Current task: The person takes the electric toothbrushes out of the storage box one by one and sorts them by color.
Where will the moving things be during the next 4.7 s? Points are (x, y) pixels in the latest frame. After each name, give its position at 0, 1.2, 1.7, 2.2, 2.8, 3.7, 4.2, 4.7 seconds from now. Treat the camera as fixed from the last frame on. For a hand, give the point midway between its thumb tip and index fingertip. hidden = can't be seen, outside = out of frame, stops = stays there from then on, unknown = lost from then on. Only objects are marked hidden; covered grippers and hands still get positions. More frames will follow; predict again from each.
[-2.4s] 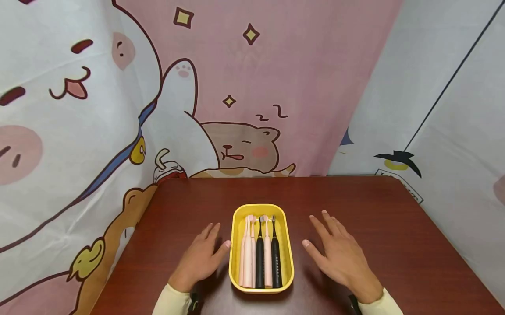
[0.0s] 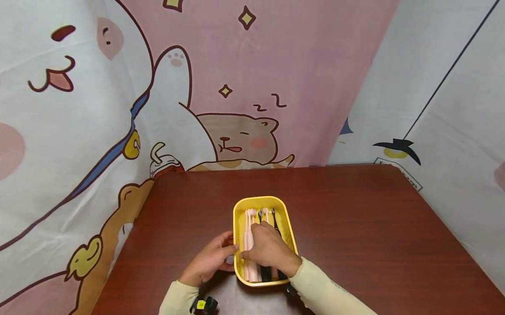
pink electric toothbrush: (250, 244) (250, 246) (256, 235) (275, 219) (317, 205) (382, 196) (386, 193) (385, 190)
right hand: (251, 249) (252, 242) (259, 234) (280, 220) (324, 211) (387, 199) (392, 195) (392, 192)

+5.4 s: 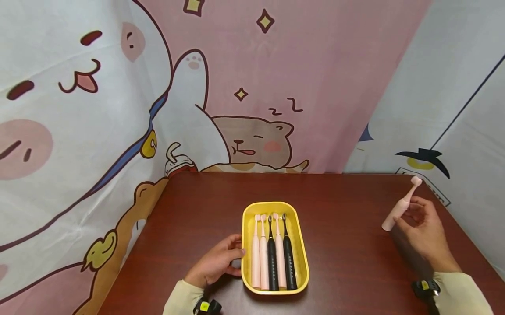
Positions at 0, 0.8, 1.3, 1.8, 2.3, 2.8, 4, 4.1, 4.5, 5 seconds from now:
right hand: (409, 208) (407, 209) (407, 210) (424, 207) (434, 205) (364, 201) (258, 231) (255, 235) (256, 244) (254, 243)

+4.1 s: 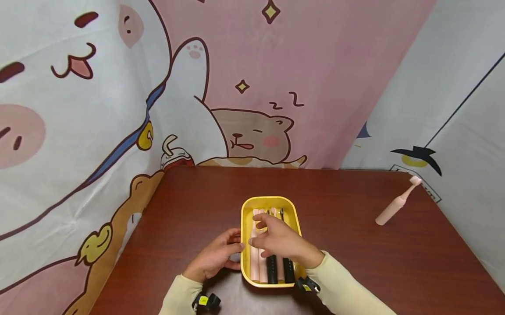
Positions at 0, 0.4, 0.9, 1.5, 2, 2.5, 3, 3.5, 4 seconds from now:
right hand: (255, 230) (256, 239) (254, 238) (252, 240) (252, 237) (252, 247) (256, 237) stops

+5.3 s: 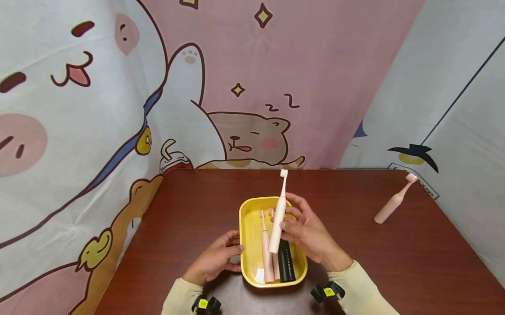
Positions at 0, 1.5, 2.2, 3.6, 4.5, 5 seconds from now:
pink electric toothbrush: (279, 212) (371, 194) (416, 201) (423, 200) (417, 205) (415, 205)
right hand: (287, 210) (379, 199) (424, 208) (431, 203) (423, 205) (419, 206)

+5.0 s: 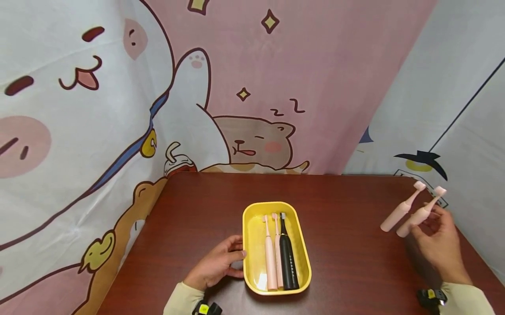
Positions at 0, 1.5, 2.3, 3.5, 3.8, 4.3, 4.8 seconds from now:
pink electric toothbrush: (422, 214) (410, 218) stops
pink electric toothbrush: (269, 252) (269, 252) (269, 252) (269, 252) (266, 253) (260, 253) (257, 252)
right hand: (427, 214) (435, 198) (314, 208) (268, 238) (264, 241) (262, 244) (256, 246)

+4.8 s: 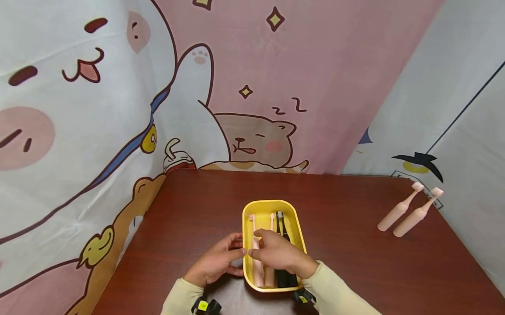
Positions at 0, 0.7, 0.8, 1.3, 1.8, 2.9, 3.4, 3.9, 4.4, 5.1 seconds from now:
pink electric toothbrush: (256, 250) (254, 248) (255, 247) (251, 246) (264, 229) (303, 202) (360, 195) (408, 198) (452, 208) (467, 214)
right hand: (256, 244) (256, 244) (257, 244) (254, 245) (269, 227) (309, 204) (364, 197) (411, 203) (458, 211) (474, 216)

